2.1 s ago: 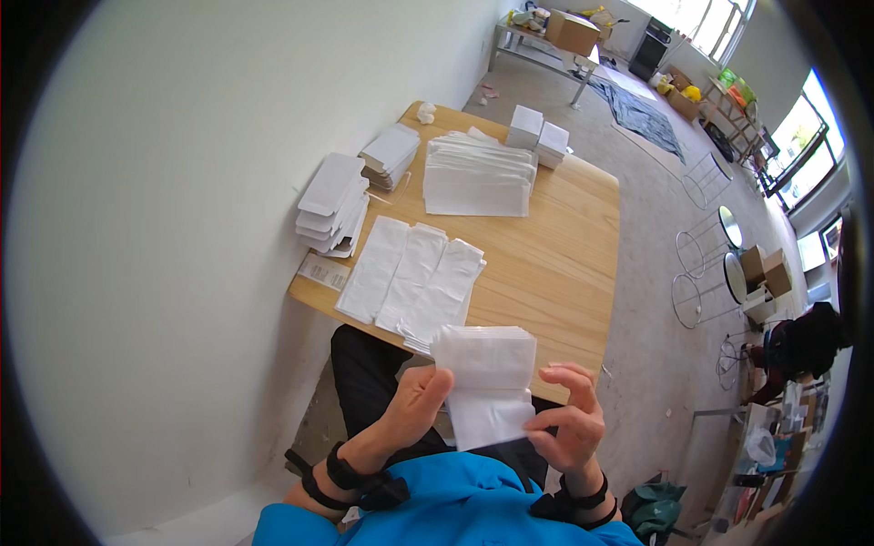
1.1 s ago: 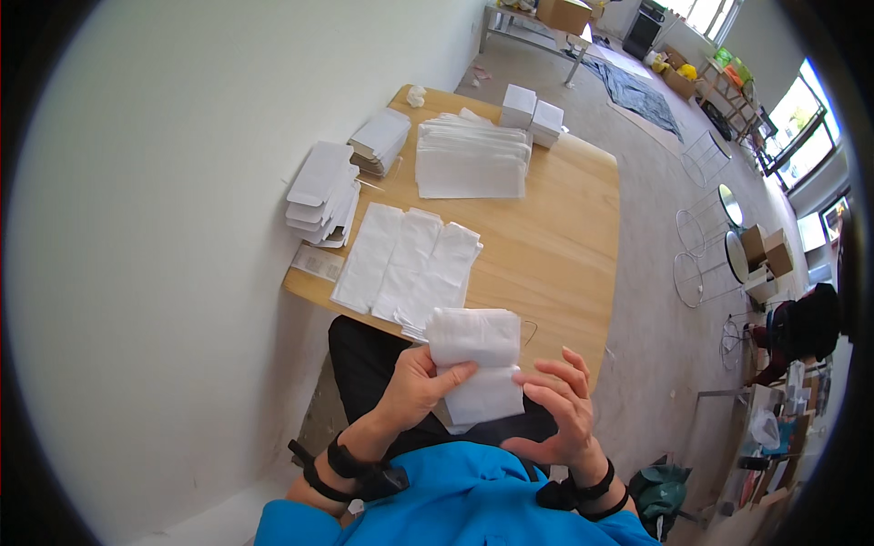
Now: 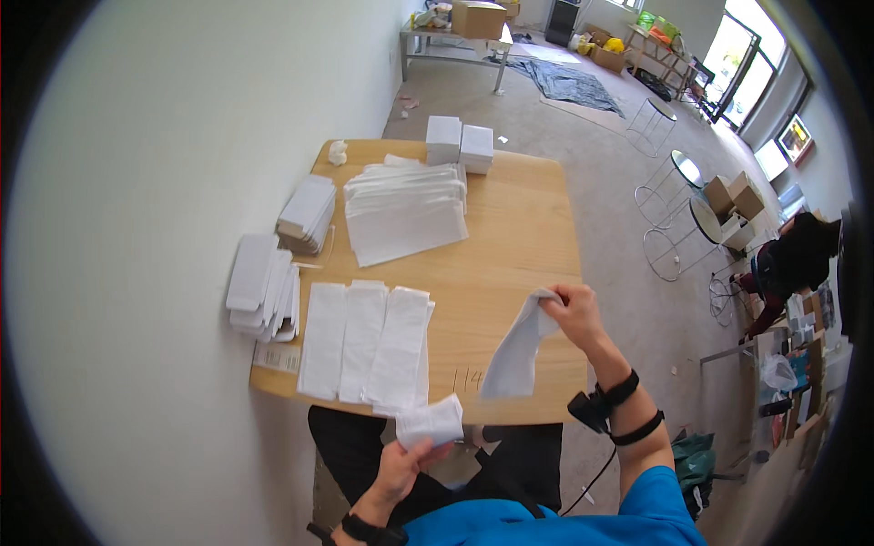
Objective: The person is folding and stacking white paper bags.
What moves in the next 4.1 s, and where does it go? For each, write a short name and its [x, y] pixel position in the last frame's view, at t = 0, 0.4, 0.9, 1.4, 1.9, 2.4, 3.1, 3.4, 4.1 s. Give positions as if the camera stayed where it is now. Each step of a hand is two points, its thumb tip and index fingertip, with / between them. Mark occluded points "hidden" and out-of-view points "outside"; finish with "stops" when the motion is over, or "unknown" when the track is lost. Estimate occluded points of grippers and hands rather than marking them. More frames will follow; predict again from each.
bundle of white paper bags: [430, 422] [438, 426] [455, 414] [469, 418] [465, 445] [471, 447] [471, 451] [469, 443] [468, 453]
flat white paper bags: [518, 349] [517, 241] [532, 234] [531, 247] stops
left hand: [428, 440]/[435, 426] [436, 448]/[439, 439] [452, 434]/[454, 432] [479, 451]/[477, 432] [467, 466]/[472, 450] [457, 461]/[469, 451] [444, 450]/[466, 446] [448, 455]/[464, 445] [454, 460]/[463, 446]
right hand: [545, 304]/[543, 300] [558, 237]/[556, 239] [561, 252]/[573, 240] [522, 431]/[533, 410] [524, 491]/[532, 457] [526, 440]/[540, 423] [528, 482]/[538, 463] [529, 455]/[533, 452] [523, 479]/[529, 472]

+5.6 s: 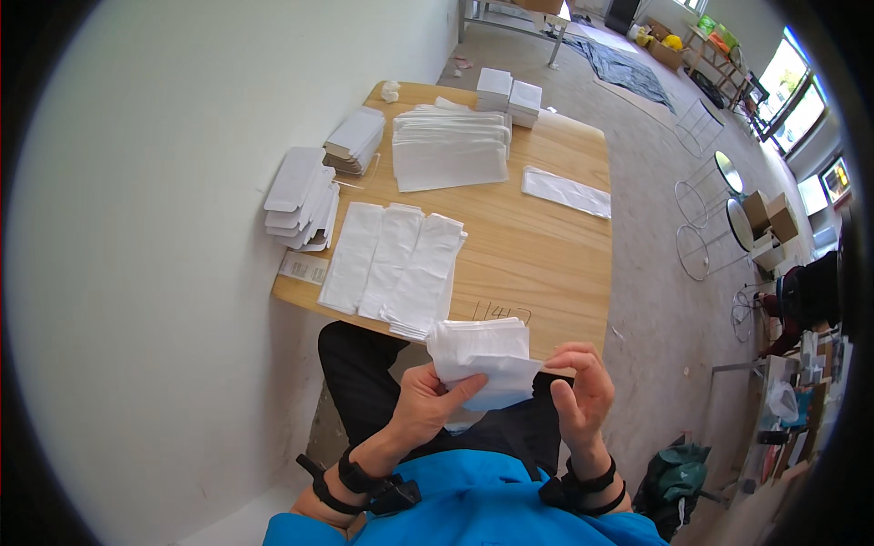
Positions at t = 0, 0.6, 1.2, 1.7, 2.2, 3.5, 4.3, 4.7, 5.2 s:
right hand: [550, 383]/[556, 364] [543, 399]/[548, 389] [543, 409]/[541, 402] [530, 389]/[539, 375] [538, 370]/[547, 360] [544, 382]/[544, 367] [525, 387]/[534, 364] [541, 390]/[540, 368] [539, 403]/[536, 389]

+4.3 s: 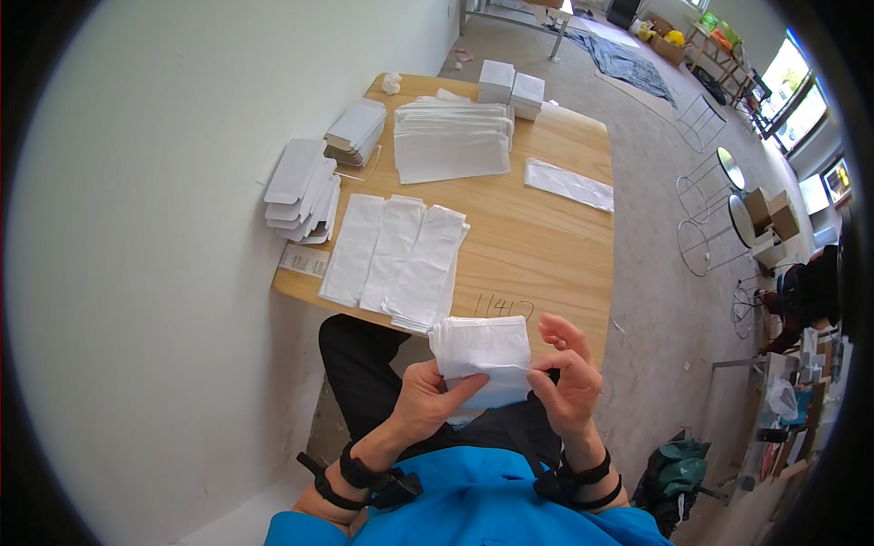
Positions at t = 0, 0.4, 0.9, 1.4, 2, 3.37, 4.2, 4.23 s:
bundle of white paper bags: [482, 358] [482, 357] [482, 365] [482, 362] [478, 349] [460, 345] [496, 340] [495, 343]
left hand: [481, 379]/[488, 364] [480, 375]/[487, 360] [476, 376]/[485, 364] [466, 369]/[478, 359] [473, 349]/[483, 342] [452, 358]/[459, 352] [490, 370]/[495, 354] [491, 374]/[496, 358]
right hand: [530, 381]/[539, 358] [545, 384]/[545, 362] [544, 398]/[541, 384] [526, 394]/[535, 376] [486, 404]/[465, 399] [592, 226]/[592, 228] [552, 336]/[551, 317] [552, 343]/[553, 321]

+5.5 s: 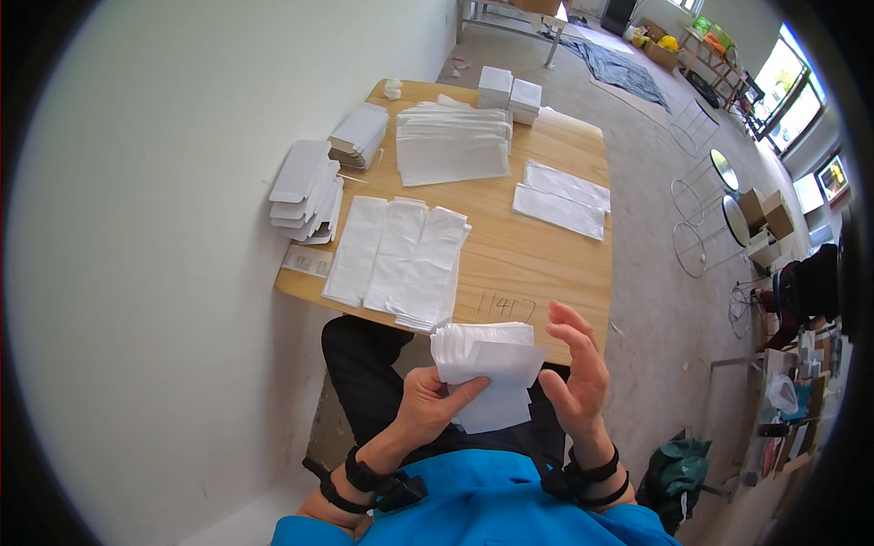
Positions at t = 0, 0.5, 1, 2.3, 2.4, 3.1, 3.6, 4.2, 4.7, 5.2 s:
left hand: [482, 383]/[489, 367] [480, 379]/[487, 364] [473, 374]/[482, 360] [475, 375]/[482, 361] [478, 376]/[485, 361] [473, 375]/[482, 360] [467, 373]/[475, 362] [463, 372]/[473, 361] [457, 374]/[467, 363] [477, 383]/[484, 365]
right hand: [540, 372]/[546, 346] [545, 387]/[546, 365] [540, 399]/[540, 379] [548, 373]/[546, 356] [552, 363]/[549, 341] [545, 359]/[543, 345] [535, 375]/[538, 359] [535, 395]/[529, 383] [522, 386]/[522, 378] [531, 354]/[533, 324]

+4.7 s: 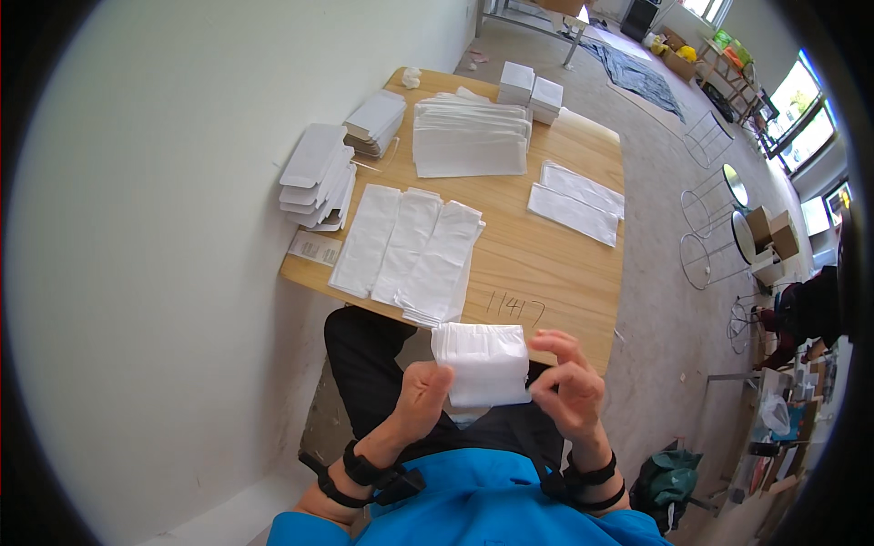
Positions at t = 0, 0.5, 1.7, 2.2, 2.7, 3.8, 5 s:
bundle of white paper bags: [482, 363] [490, 360] [485, 367] [490, 365] [489, 364] [483, 368] [452, 337]
left hand: [467, 377]/[478, 366] [488, 387]/[495, 369] [468, 385]/[479, 376] [487, 388]/[494, 373] [486, 384]/[493, 370] [446, 367]/[473, 372] [451, 339]/[454, 323]
right hand: [533, 392]/[534, 384] [545, 360]/[548, 330] [536, 403]/[541, 387] [535, 371]/[541, 349] [523, 377]/[537, 363] [515, 418]/[524, 406] [537, 378]/[518, 359]

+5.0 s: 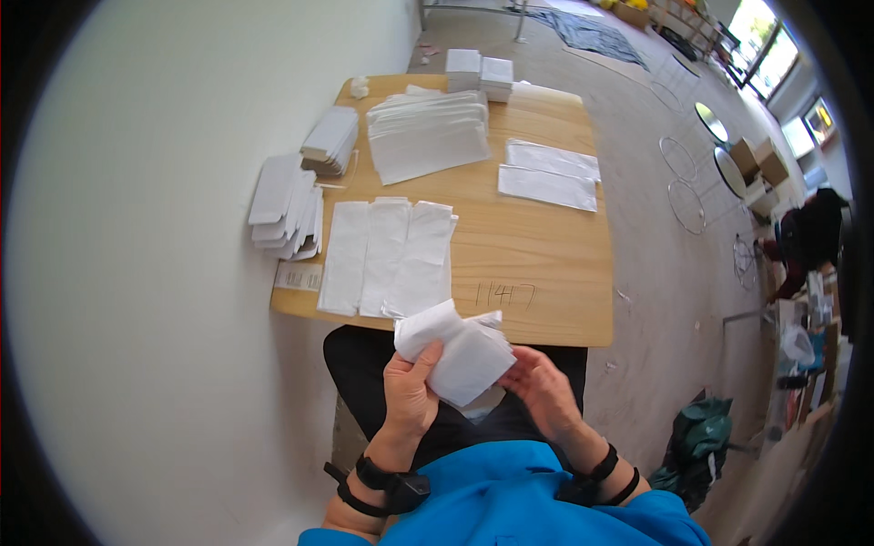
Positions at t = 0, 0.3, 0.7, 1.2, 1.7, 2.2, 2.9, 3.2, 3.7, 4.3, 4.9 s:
bundle of white paper bags: [440, 341] [435, 331] [422, 333] [436, 326] [426, 323] [419, 301] [463, 361] [485, 391] [487, 373] [461, 353] [447, 320]
flat white paper bags: hidden [475, 363] [484, 356] [541, 316] [589, 229] [553, 222] stops
left hand: [437, 344]/[438, 327] [433, 344]/[439, 327] [445, 345]/[436, 329] [427, 329]/[433, 319] [419, 333]/[428, 322] [403, 314]/[420, 306] [456, 387]/[466, 370] [476, 411]/[486, 391] [432, 383]/[436, 363] [459, 364]/[466, 357] [455, 336]/[422, 281]
right hand: [534, 367]/[513, 349] [493, 379]/[467, 347] [489, 372]/[475, 349] [555, 315]/[550, 307] [562, 225]/[564, 228] [511, 233]/[525, 222] [523, 321]/[492, 317] [531, 373]/[489, 377] [510, 369]/[490, 370] [477, 393]/[465, 374] [472, 354]/[455, 335]

